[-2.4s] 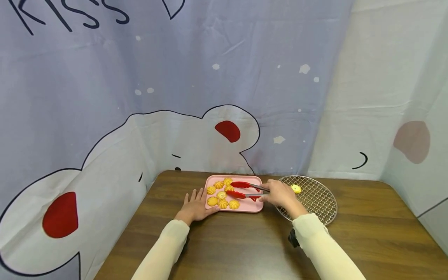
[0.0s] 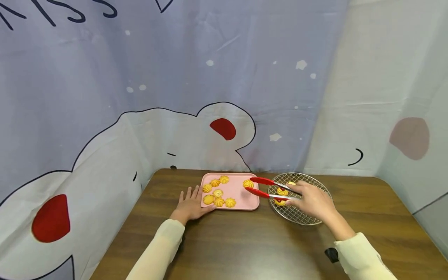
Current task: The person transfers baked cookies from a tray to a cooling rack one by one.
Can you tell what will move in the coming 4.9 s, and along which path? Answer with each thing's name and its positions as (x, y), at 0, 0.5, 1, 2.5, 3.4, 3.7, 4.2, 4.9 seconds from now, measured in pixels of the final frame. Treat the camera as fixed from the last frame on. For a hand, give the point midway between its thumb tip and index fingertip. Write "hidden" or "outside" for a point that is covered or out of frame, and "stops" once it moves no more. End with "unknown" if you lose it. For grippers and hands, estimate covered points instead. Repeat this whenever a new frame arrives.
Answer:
red-tipped metal tongs: (274, 190) (288, 193) (298, 195) (323, 195) (327, 193) (326, 193) (324, 192) (304, 188)
yellow swirl cookie: (249, 184) (260, 185) (270, 187) (298, 184) (303, 182) stops
right hand: (282, 193) (296, 196) (307, 199) (330, 200) (333, 198) (332, 198) (330, 197) (308, 193)

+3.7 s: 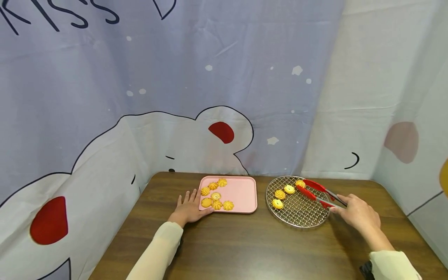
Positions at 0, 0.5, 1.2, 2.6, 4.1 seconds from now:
red-tipped metal tongs: (323, 195) (321, 194) (301, 190) (264, 200) (252, 201)
right hand: (329, 200) (327, 199) (305, 195) (270, 200) (259, 200)

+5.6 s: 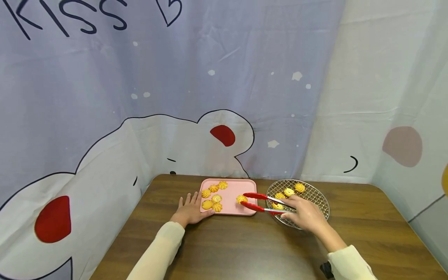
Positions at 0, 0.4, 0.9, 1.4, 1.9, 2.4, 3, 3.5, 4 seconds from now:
red-tipped metal tongs: (269, 205) (276, 204) (287, 204) (295, 201) (300, 195) (300, 193) (299, 194) (299, 193) (289, 195)
yellow swirl cookie: (242, 200) (249, 197) (259, 196) (269, 191) (276, 185) stops
right hand: (277, 206) (286, 207) (296, 208) (303, 206) (308, 201) (306, 198) (306, 198) (305, 198) (295, 198)

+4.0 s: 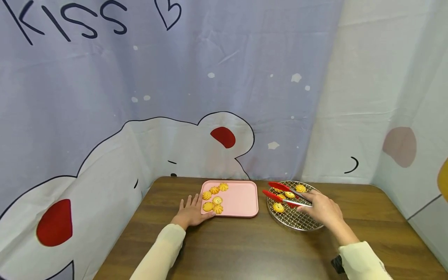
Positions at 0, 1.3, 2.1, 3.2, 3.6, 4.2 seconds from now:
red-tipped metal tongs: (290, 196) (262, 199) (250, 199) (240, 197) stops
right hand: (295, 200) (268, 200) (255, 200) (246, 198) (244, 197) (243, 196)

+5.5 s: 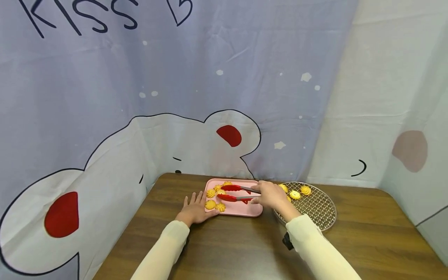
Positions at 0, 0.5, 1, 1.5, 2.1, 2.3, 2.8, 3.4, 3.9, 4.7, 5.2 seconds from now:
red-tipped metal tongs: (242, 194) (251, 196) (259, 199) (269, 200) (279, 202) (283, 202) (293, 207) (304, 211) (315, 213) (322, 214) (322, 214)
pale yellow swirl cookie: (221, 193) (229, 195) (236, 195) (245, 195) (255, 196) (258, 196) (268, 199) (278, 201) (288, 203) (296, 204) (292, 203)
right hand: (248, 194) (256, 198) (265, 200) (276, 202) (287, 205) (291, 206) (301, 211) (313, 216) (323, 220) (330, 219) (330, 219)

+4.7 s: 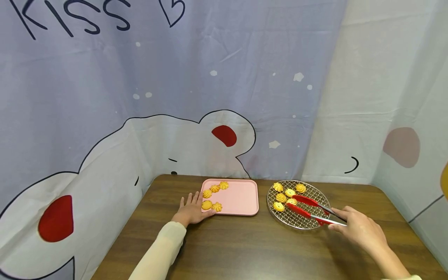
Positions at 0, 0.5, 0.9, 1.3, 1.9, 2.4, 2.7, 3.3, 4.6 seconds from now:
red-tipped metal tongs: (316, 211) (316, 211) (310, 206) (295, 200) (275, 196) (260, 194) (256, 193) (247, 191) (242, 188)
right hand: (324, 216) (325, 216) (317, 211) (303, 205) (283, 199) (268, 196) (262, 194) (254, 192) (248, 189)

